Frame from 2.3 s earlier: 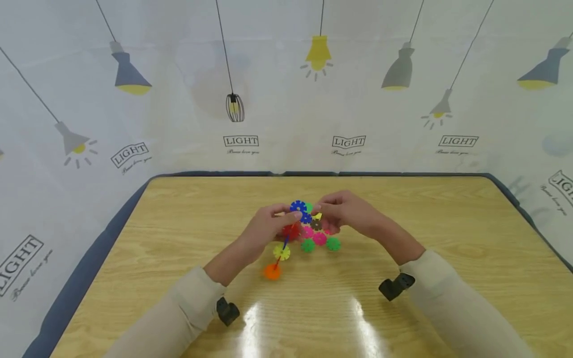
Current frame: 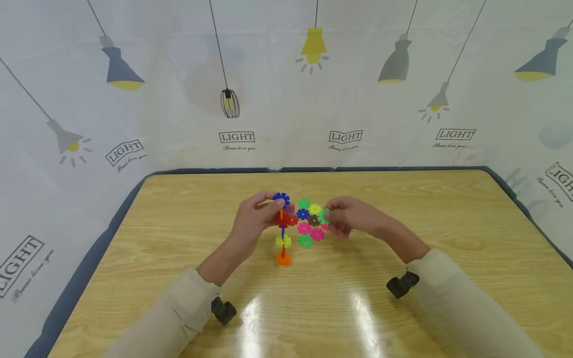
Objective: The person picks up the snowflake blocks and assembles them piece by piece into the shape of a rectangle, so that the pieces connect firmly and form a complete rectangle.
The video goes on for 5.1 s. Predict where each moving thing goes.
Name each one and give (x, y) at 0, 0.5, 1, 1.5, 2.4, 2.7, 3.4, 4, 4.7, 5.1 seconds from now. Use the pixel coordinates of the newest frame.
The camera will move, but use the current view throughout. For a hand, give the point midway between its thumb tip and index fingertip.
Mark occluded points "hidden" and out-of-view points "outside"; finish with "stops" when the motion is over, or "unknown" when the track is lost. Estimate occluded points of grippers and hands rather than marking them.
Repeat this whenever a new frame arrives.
multicolored snowflake block assembly: (283, 229) (285, 222) (287, 218) (290, 219) (287, 220) (281, 223) (282, 226) (284, 228) (285, 233) (287, 236)
green snowflake block: (324, 216) (316, 201) (306, 200) (303, 201) (295, 196) (286, 194) (287, 196) (289, 199) (288, 205) (291, 206)
pink snowflake block: (326, 226) (326, 226) (326, 226) (326, 226) (326, 226) (326, 226) (326, 226) (328, 225) (329, 214) (322, 207)
left hand: (286, 200) (286, 197) (289, 197) (292, 199) (286, 192) (278, 192) (279, 194) (281, 196) (282, 201) (285, 202)
right hand: (325, 217) (317, 203) (307, 202) (305, 204) (308, 197) (317, 201) (324, 218) (325, 223) (327, 213) (319, 206)

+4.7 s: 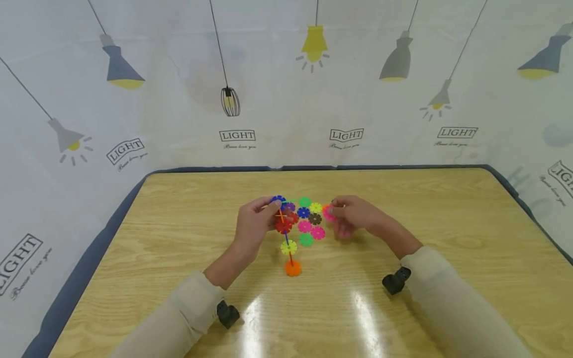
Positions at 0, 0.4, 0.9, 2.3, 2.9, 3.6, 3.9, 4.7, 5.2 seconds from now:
green snowflake block: (288, 204) (292, 205) (296, 207) (299, 211) (299, 211) (289, 213) stops
pink snowflake block: (329, 213) (322, 206) (315, 202) (308, 211) (308, 212) (300, 211) (300, 212) stops
left hand: (283, 200) (285, 201) (289, 203) (291, 208) (292, 208) (282, 211) stops
right hand: (328, 212) (320, 205) (312, 203) (307, 209) (308, 209) (321, 205) (315, 210) (315, 218) (324, 219)

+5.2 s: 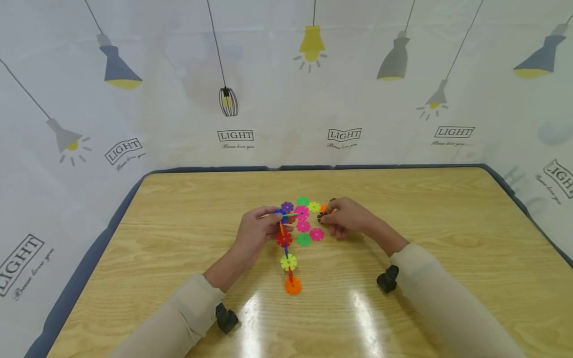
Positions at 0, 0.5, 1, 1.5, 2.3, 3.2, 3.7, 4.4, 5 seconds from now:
brown snowflake block: (321, 216) (323, 212) (315, 210) (315, 210) (313, 214) (309, 216) stops
right hand: (322, 219) (322, 213) (316, 212) (315, 212) (314, 215) (313, 214) (326, 205) (333, 197) (325, 207)

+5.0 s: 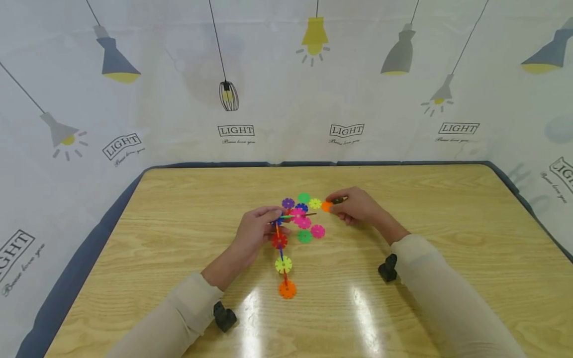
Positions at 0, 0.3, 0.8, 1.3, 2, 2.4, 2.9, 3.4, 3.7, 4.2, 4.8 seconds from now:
multicolored snowflake block assembly: (280, 243) (279, 243) (280, 241) (281, 241) (277, 256) (274, 254) (273, 249) (279, 249) (282, 250) (288, 246) (293, 238)
green snowflake block: (286, 217) (285, 217) (283, 214) (286, 213) hidden hidden hidden (266, 226) (267, 230) (270, 230) (278, 229)
pink snowflake block: (297, 215) (297, 214) (295, 211) (298, 211) (295, 227) (289, 225) (280, 218) (271, 216) (272, 220) (274, 218) (278, 220)
brown snowflake block: (310, 214) (310, 214) (306, 209) (309, 209) (301, 218) (297, 216) (286, 209) (276, 206) hidden hidden hidden
orange snowflake block: (327, 207) (330, 211) (327, 205) (320, 208) (312, 215) (307, 212) (292, 201) (280, 197) (277, 198) (275, 199) (275, 204)
pink snowflake block: (318, 231) (318, 231) (318, 231) (318, 231) (318, 231) (318, 231) (318, 231) (318, 231) (321, 229) (325, 214) (322, 206)
left hand: (283, 208) (284, 209) (282, 208) (283, 209) (296, 216) (291, 212) (279, 207) (274, 205) (277, 203) (279, 203) (281, 207)
right hand: (326, 204) (332, 208) (326, 208) (320, 211) (313, 218) (311, 216) (318, 220) (315, 230) (320, 229) (323, 218) (321, 207)

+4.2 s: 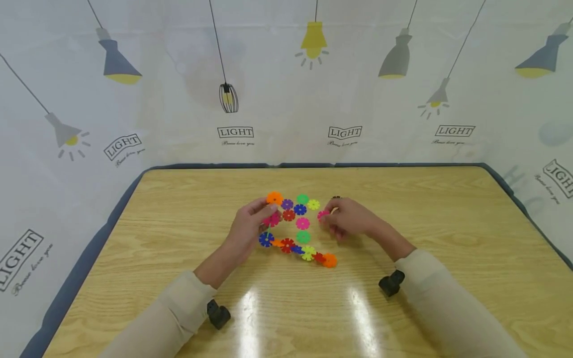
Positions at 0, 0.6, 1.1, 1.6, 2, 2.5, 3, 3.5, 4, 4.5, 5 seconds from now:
multicolored snowflake block assembly: (286, 246) (292, 238) (292, 239) (291, 238) (292, 239) (292, 240) (292, 243) (293, 251) (291, 257) stops
green snowflake block: (269, 230) (276, 229) (278, 232) (278, 232) (281, 232) (280, 234) (281, 237) (280, 244) (278, 249) stops
pink snowflake block: (273, 218) (277, 220) (278, 223) (279, 223) (282, 223) (281, 225) (282, 228) (280, 233) (278, 237) stops
orange snowflake block: (274, 199) (274, 204) (275, 208) (276, 209) (280, 210) (280, 212) (280, 214) (276, 214) stops
pink snowflake block: (323, 215) (320, 206) (315, 205) (300, 209) (295, 211) (292, 214) (290, 217) stops
left hand: (278, 204) (280, 207) (280, 209) (279, 208) (282, 210) (283, 211) (283, 214) stops
right hand: (321, 219) (319, 208) (315, 206) (302, 210) (296, 212) (293, 214) (290, 215) (303, 211) (306, 218) (301, 231) (308, 233)

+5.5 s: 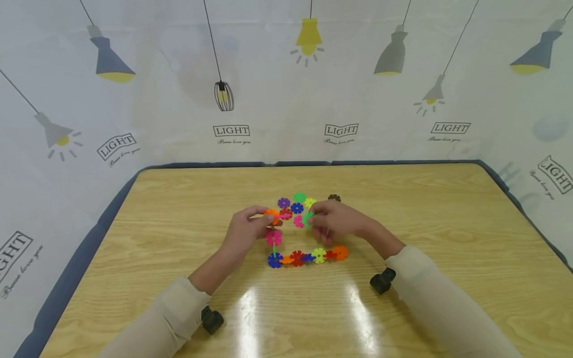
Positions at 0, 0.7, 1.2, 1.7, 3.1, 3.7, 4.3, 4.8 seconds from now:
multicolored snowflake block assembly: (289, 260) (289, 259) (290, 258) (290, 258) (286, 260) (286, 261) (282, 253) (280, 247)
green snowflake block: (274, 251) (275, 250) (275, 249) (276, 249) (270, 251) (270, 253) (267, 246) (266, 241)
orange snowflake block: (272, 216) (274, 216) (274, 215) (276, 214) (268, 216) (267, 224) (260, 214) (258, 214)
green snowflake block: (308, 220) (299, 216) (298, 216) (296, 214) (289, 214) (286, 215) stops
brown snowflake block: (334, 198) (334, 198) (334, 198) (334, 198) (334, 198) (332, 202) (323, 200) (309, 209)
right hand: (310, 222) (302, 219) (299, 219) (299, 219) (331, 195) (332, 204) (322, 201) (311, 209)

